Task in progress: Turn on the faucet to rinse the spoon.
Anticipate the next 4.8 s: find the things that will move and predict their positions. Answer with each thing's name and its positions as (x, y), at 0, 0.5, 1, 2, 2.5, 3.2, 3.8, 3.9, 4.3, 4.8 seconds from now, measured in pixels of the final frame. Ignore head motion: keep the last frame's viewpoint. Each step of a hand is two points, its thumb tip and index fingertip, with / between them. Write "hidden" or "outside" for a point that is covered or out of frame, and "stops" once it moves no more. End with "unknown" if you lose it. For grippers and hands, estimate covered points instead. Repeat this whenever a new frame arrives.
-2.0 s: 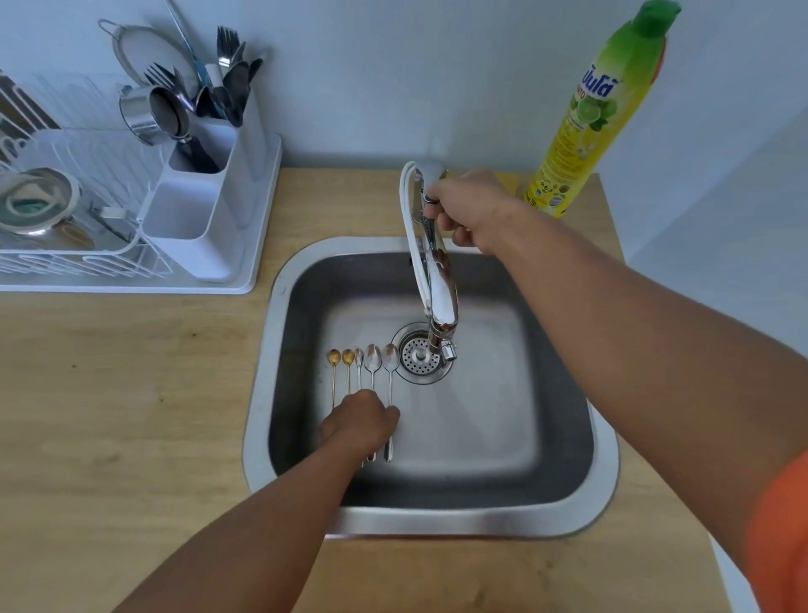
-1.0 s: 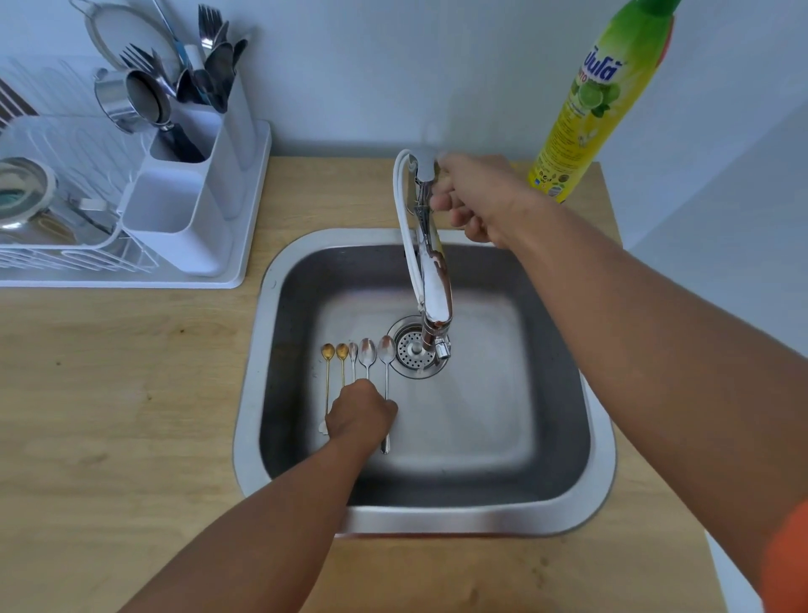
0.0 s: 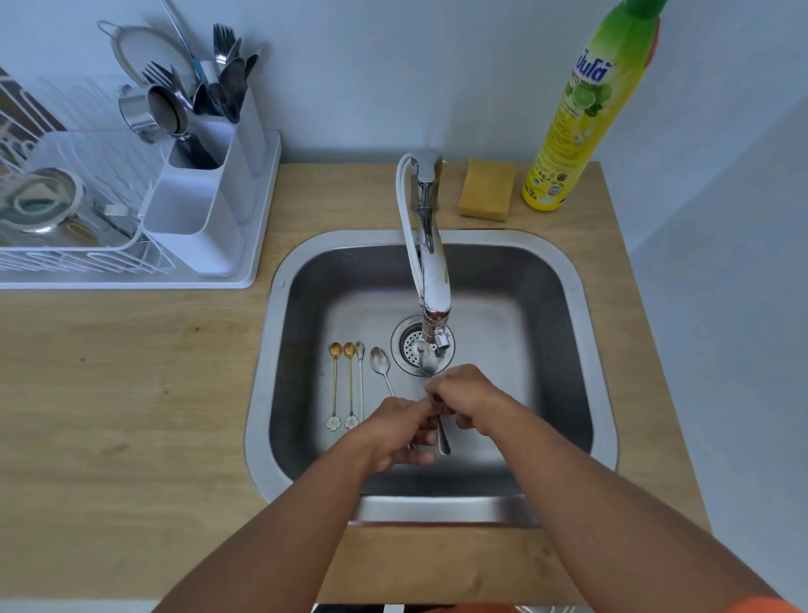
silver spoon: (437, 402) (451, 407) (456, 413) (465, 393) (465, 392) (462, 381) (462, 391) (466, 402) (461, 404) (459, 404)
left hand: (440, 402)/(441, 420) (433, 353)/(427, 360) (433, 354)/(432, 353) (428, 339)/(433, 352) (436, 363)/(434, 373) (409, 355)/(430, 359) (432, 361)/(433, 364) (434, 366)/(437, 362) (439, 340)/(432, 356) (419, 348)/(439, 350)
right hand: (433, 393)/(432, 396) (435, 383)/(435, 394) (440, 379)/(436, 387) (443, 377)/(440, 386) (453, 381)/(446, 384) (448, 374)/(440, 380) (448, 386)/(442, 391) (445, 387)/(444, 393) (443, 386)/(444, 389) (442, 389)/(439, 397)

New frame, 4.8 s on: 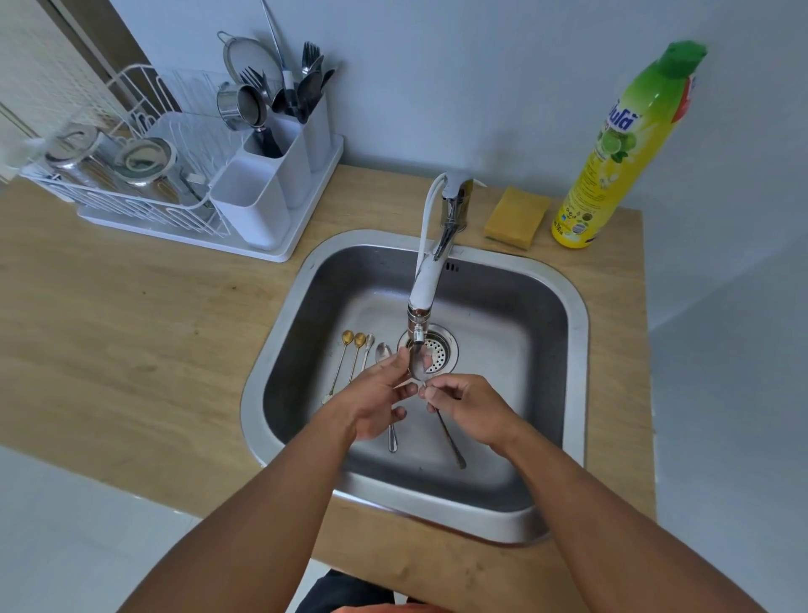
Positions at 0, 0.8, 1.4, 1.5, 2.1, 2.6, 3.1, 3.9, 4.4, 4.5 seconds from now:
silver spoon: (436, 407) (432, 406) (435, 403) (432, 404) (429, 409) (427, 406) (424, 411) (427, 369) (425, 363) (416, 373)
left hand: (411, 346)/(430, 353) (428, 346)/(425, 361) (428, 359)/(421, 361) (431, 350)/(421, 361) (429, 366)/(429, 353) (406, 335)/(423, 350) (413, 367)/(413, 364) (413, 377)/(431, 389) (414, 389)/(423, 402) (409, 375)/(424, 389)
right hand: (426, 391)/(422, 397) (425, 390)/(418, 398) (429, 389)/(423, 400) (425, 389)/(420, 402) (429, 393)/(422, 404) (424, 392)/(417, 403) (424, 391)/(415, 402) (429, 347)/(423, 356) (432, 339)/(425, 351) (424, 351)/(417, 360)

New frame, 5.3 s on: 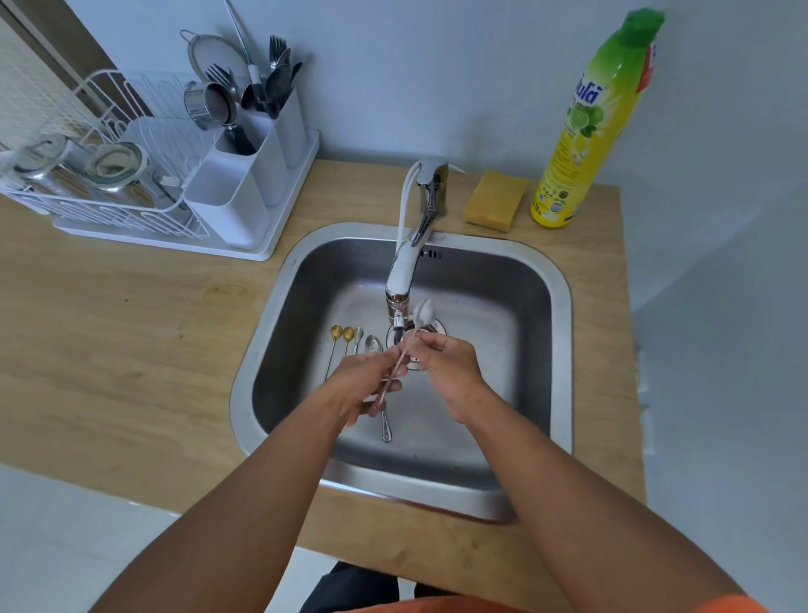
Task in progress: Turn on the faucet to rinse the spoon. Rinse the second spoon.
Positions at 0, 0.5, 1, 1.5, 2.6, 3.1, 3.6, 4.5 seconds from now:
silver spoon: (400, 359) (406, 347) (435, 375) (442, 389) stops
silver spoon: (380, 388) (380, 388) (380, 386) (379, 388) (401, 391) (419, 391) (427, 403) (432, 390)
left hand: (401, 347)/(405, 365) (402, 349)/(415, 363) (396, 388)/(391, 395) (375, 395)/(366, 405) (401, 398)/(407, 408) (412, 386)/(418, 399) (419, 355)/(410, 353) (399, 334)/(412, 343)
right hand: (409, 339)/(403, 343) (418, 330)/(411, 338) (436, 358)/(436, 362) (448, 379)/(442, 382) (411, 377)/(410, 391) (410, 373)/(411, 374) (418, 377)/(417, 388) (420, 363)/(415, 373)

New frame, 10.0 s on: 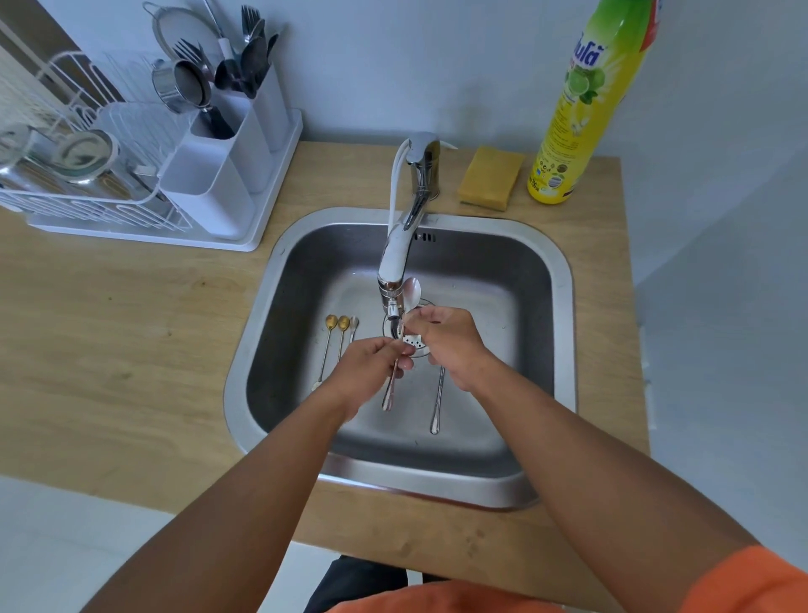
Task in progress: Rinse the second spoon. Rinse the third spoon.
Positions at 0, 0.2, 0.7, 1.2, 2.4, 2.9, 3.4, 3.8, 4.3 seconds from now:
silver spoon: (399, 345) (399, 346) (416, 314) (395, 351) (449, 359) (462, 378) stops
left hand: (398, 342)/(411, 354) (398, 335)/(413, 348) (401, 339)/(414, 352) (401, 337)/(406, 349) (366, 368)/(371, 374) (344, 364)/(343, 373) (346, 374)/(339, 382) stops
right hand: (406, 319)/(405, 322) (408, 320)/(406, 321) (431, 291)/(427, 297) (407, 322)/(407, 329) (448, 344)/(449, 351) (467, 376)/(460, 376) (472, 376)/(471, 372) (466, 371)/(469, 370) (465, 347)/(469, 356)

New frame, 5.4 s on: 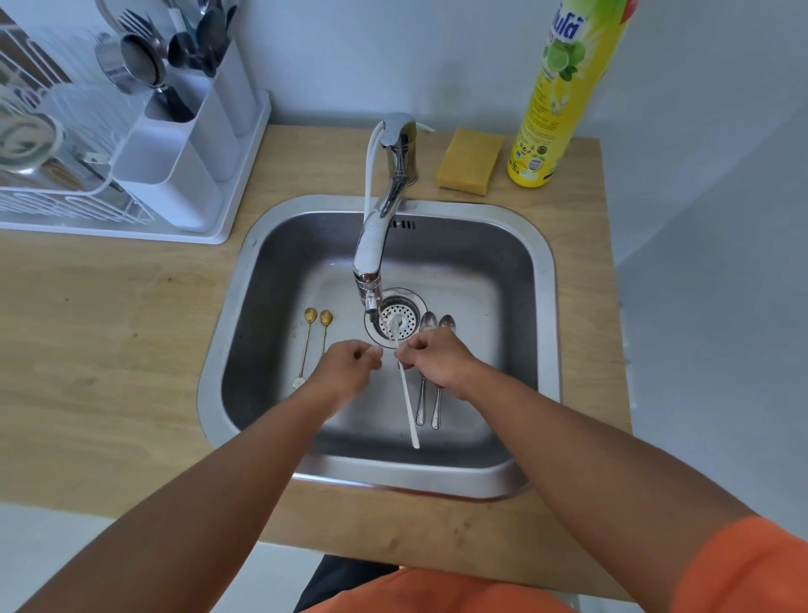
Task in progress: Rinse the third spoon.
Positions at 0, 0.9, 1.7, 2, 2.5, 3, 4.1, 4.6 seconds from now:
slim small-bowled silver spoon: (405, 386) (418, 377) (409, 375) (411, 375) (413, 369) (410, 370) (408, 368) (404, 376)
left hand: (378, 343)/(381, 359) (392, 324)/(384, 325) (383, 307)/(388, 321) (385, 324)/(388, 316) (373, 311)/(393, 318) (372, 301)/(388, 319) (387, 319)/(393, 309) (375, 303)/(383, 319)
right hand: (398, 350)/(402, 360) (398, 346)/(401, 362) (394, 339)/(397, 357) (396, 340)/(396, 357) (399, 338)/(402, 357) (393, 340)/(397, 358) (396, 336)/(395, 357) (394, 335)/(387, 353)

